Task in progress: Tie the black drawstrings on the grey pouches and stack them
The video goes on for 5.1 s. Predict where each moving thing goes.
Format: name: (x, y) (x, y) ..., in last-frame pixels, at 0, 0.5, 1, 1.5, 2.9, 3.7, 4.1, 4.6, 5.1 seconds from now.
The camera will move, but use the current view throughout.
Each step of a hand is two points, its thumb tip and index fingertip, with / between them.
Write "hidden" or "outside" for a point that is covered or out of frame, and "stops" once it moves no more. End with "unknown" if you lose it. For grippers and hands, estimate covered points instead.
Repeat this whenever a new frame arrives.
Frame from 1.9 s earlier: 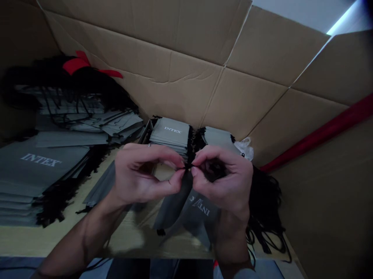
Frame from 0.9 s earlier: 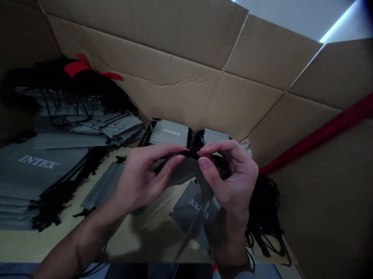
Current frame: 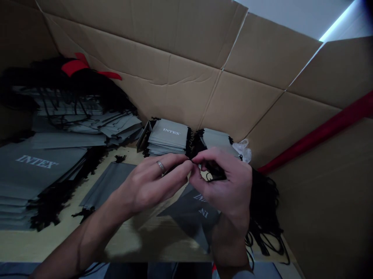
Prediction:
grey INTEX drawstring pouch: (163, 203) (162, 205) (175, 176) (170, 183) hidden hidden (156, 211) (165, 179) (162, 205)
grey INTEX drawstring pouch: (189, 203) (189, 203) (198, 211) (197, 218) (196, 220) (185, 224) (180, 223) (177, 222) (183, 220)
left hand: (184, 173)/(192, 168) (183, 170)/(184, 166) (182, 165)/(194, 164) (185, 168)/(188, 176) (191, 168)/(190, 162) (180, 167)/(178, 181) (182, 164)/(176, 179) (179, 167)/(172, 181) (186, 166)/(178, 181)
right hand: (195, 166)/(193, 166) (192, 167)/(190, 167) (186, 169)/(190, 153) (189, 168)/(190, 165) (192, 162)/(193, 163) (183, 162)/(185, 165) (183, 159)/(186, 157) (180, 160)/(182, 162) (181, 162)/(188, 158)

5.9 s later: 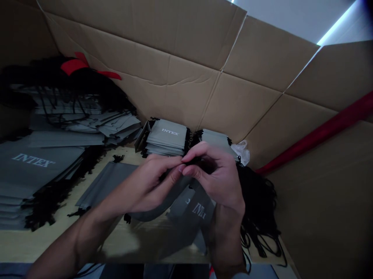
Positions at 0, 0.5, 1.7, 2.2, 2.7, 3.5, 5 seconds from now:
grey INTEX drawstring pouch: (157, 208) (158, 222) hidden hidden hidden (146, 217) (149, 195)
grey INTEX drawstring pouch: (189, 221) (198, 230) (188, 219) (180, 213) (179, 218) (190, 221) (192, 205)
left hand: (185, 169)/(181, 184) (184, 185)/(171, 203) (186, 170)/(183, 174) (181, 161)/(180, 170) (180, 160)/(174, 174) (175, 161)/(181, 162) (162, 159)/(172, 168)
right hand: (176, 173)/(183, 164) (189, 178)/(189, 177) (188, 157)/(188, 160) (183, 155)/(184, 160) (185, 151)/(185, 152) (203, 155)/(192, 169) (184, 169)/(195, 151)

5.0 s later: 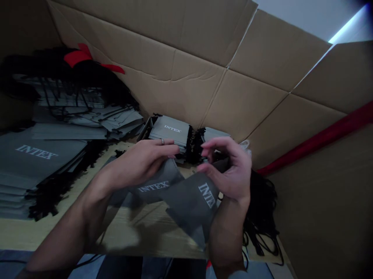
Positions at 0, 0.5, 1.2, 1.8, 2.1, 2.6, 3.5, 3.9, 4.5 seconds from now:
grey INTEX drawstring pouch: (152, 191) (149, 195) (142, 229) (146, 217) (150, 229) (156, 233) (158, 233) (163, 189) (131, 183)
grey INTEX drawstring pouch: (195, 201) (186, 193) (175, 226) (183, 214) (192, 223) (203, 223) (188, 216) (197, 213) (180, 169)
left hand: (166, 155)/(175, 165) (180, 158)/(173, 170) (183, 167)/(169, 184) (183, 163)/(179, 176) (186, 167)/(185, 183) (187, 165)/(191, 182) (187, 171)/(183, 187) (156, 128)/(157, 145) (154, 122)/(157, 140)
right hand: (188, 166)/(200, 148) (182, 163)/(185, 155) (184, 163)/(187, 163) (175, 171)/(184, 162) (185, 165)/(186, 162) (193, 160)/(193, 162) (189, 161)/(188, 163) (198, 153)/(198, 142) (199, 158)/(188, 164)

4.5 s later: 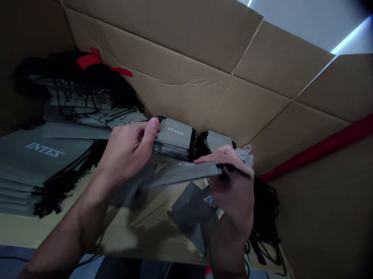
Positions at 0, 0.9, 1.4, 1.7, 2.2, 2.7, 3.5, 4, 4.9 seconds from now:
grey INTEX drawstring pouch: (139, 184) (177, 187) (182, 181) (177, 194) (162, 204) (177, 192) (179, 186) (182, 204) (170, 230)
grey INTEX drawstring pouch: (186, 172) (199, 192) (196, 199) (199, 202) (194, 211) (200, 202) (196, 198) (210, 218) (214, 239)
left hand: (163, 126)/(163, 143) (192, 159)/(194, 161) (186, 164)/(196, 163) (187, 175)/(192, 173) (188, 173)/(185, 172) (186, 171)/(190, 170) (191, 162)/(196, 165) (192, 175)/(193, 183) (193, 178)/(198, 173)
right hand: (206, 163)/(194, 167) (197, 159)/(200, 158) (199, 166)/(197, 164) (197, 171)/(194, 169) (194, 172)/(195, 171) (197, 169)/(193, 168) (199, 164)/(207, 151) (188, 182)/(200, 172) (198, 173)/(203, 172)

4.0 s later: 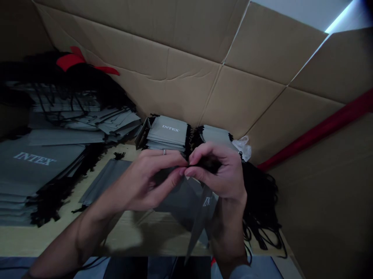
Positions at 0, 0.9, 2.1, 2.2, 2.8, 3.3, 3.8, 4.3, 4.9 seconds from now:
grey INTEX drawstring pouch: (174, 201) (161, 229) (163, 222) (162, 219) (171, 216) (167, 237) (169, 255) (158, 261) (166, 225)
grey INTEX drawstring pouch: (203, 213) (207, 234) (197, 252) (185, 250) (187, 238) (216, 253) (212, 252) (212, 245) (197, 243)
left hand: (184, 171)/(185, 179) (184, 174)/(189, 168) (179, 173)/(178, 178) (180, 174)/(174, 181) (183, 176)/(180, 180) (182, 176)/(179, 185) (186, 189)/(171, 205) (179, 179)/(160, 200) (183, 171)/(184, 172)
right hand: (179, 178)/(191, 168) (188, 168)/(193, 167) (177, 176)/(184, 169) (180, 171)/(185, 169) (179, 171)/(188, 169) (177, 205)/(188, 170) (186, 202)/(188, 184) (193, 190)/(189, 162) (185, 166)/(189, 168)

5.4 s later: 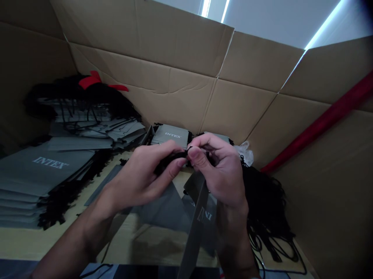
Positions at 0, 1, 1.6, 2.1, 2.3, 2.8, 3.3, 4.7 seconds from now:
grey INTEX drawstring pouch: (164, 211) (157, 220) (155, 240) (144, 235) (154, 228) (165, 222) (164, 232) (152, 232)
grey INTEX drawstring pouch: (198, 221) (202, 220) (207, 230) (200, 215) (193, 220) (207, 220) (207, 220) (195, 217)
left hand: (181, 161)/(179, 168) (184, 172)/(175, 184) (186, 176)/(170, 195) (180, 161)/(168, 181) (184, 163)/(179, 175) (182, 158)/(170, 176) (185, 164)/(175, 181) (184, 160)/(173, 176)
right hand: (182, 153)/(187, 153) (177, 172)/(180, 160) (191, 161)/(190, 163) (185, 158)/(187, 151) (178, 159)/(186, 156) (178, 166)/(182, 148) (182, 171)/(183, 156) (182, 158)/(187, 155)

